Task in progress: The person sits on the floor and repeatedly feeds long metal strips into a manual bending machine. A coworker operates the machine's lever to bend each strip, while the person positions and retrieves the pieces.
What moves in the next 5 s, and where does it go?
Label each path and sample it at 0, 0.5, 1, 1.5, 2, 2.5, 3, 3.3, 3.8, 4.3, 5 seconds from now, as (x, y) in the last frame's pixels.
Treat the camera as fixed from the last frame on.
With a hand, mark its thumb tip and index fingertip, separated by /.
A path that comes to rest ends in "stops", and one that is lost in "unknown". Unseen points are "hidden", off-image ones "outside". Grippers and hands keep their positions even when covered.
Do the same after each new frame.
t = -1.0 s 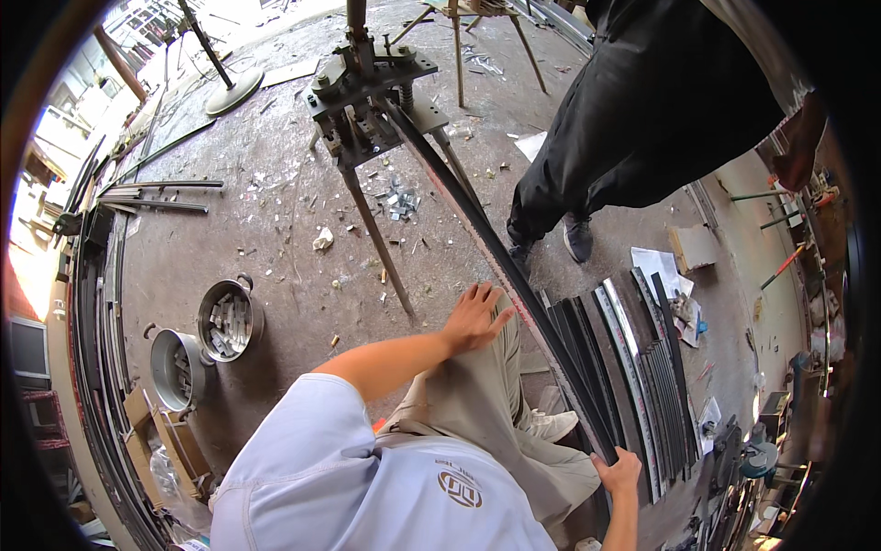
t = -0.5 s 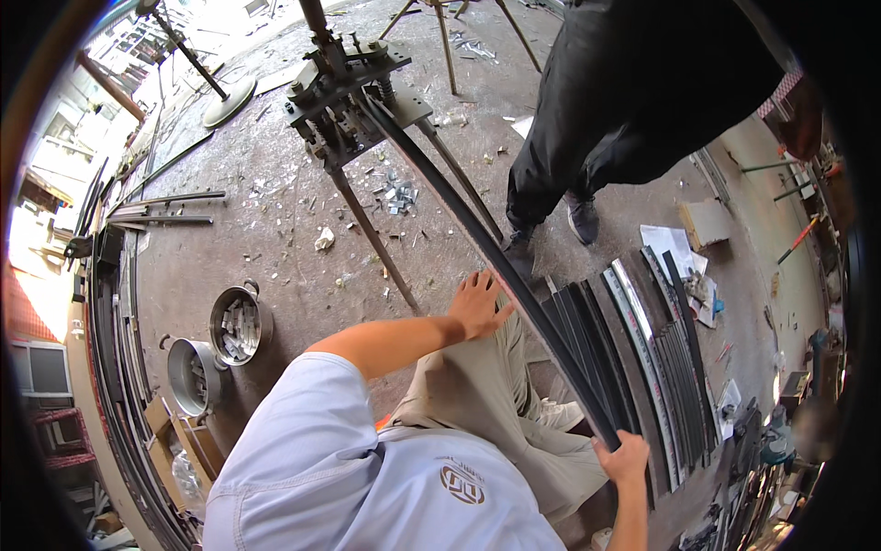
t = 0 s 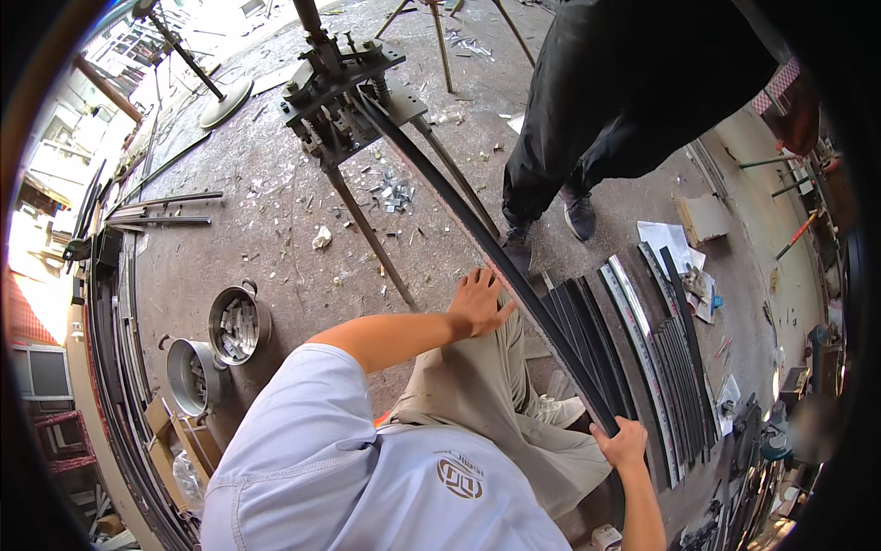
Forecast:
long black metal strip: (498, 262) (499, 261) (495, 258) (495, 255) (496, 256) (500, 255) (508, 248) (514, 246) (514, 242) (518, 245) (520, 255)
left hand: (512, 306)/(500, 276) (515, 306)/(501, 278) (516, 308)/(501, 280) (515, 310)/(505, 281) (514, 307)/(503, 279) (515, 308)/(504, 277) (517, 303)/(505, 277) (516, 304)/(505, 277) (511, 305)/(504, 275) (508, 305)/(505, 274) (493, 269)/(491, 258)

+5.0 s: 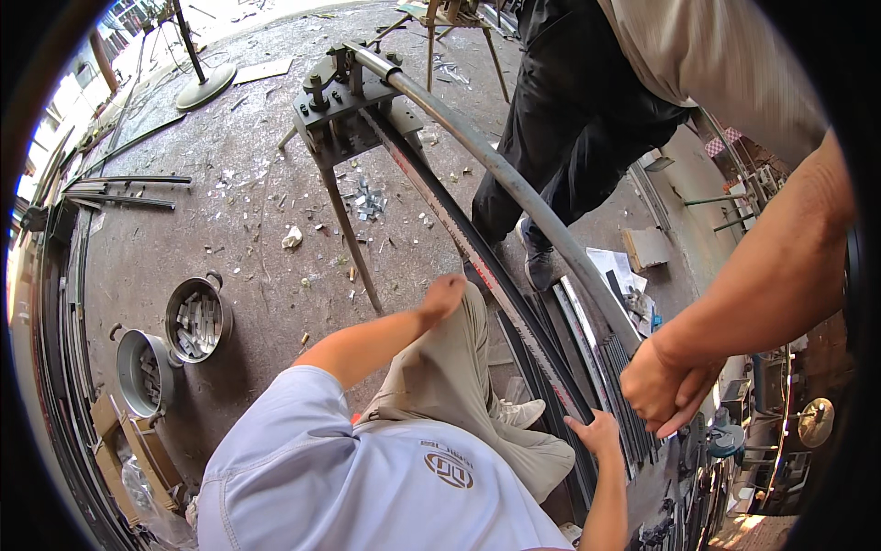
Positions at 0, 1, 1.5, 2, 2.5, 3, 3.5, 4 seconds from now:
long black metal strip: (489, 267) (493, 271) (486, 290) (462, 278) (458, 282) (432, 323) (423, 320) (416, 310)
left hand: (464, 278)/(460, 269) (482, 225)/(476, 236) (479, 233)/(465, 244) (451, 203)/(437, 214) (444, 212)/(437, 227) (402, 248)/(406, 267) (388, 242)/(395, 261) (374, 221)/(384, 245)
right hand: (566, 420)/(586, 418) (585, 452)/(600, 447) (549, 476)/(562, 473) (524, 464)/(536, 464) (522, 468)/(539, 471) (529, 498)/(543, 498) (524, 494)/(541, 496) (517, 484)/(535, 486)

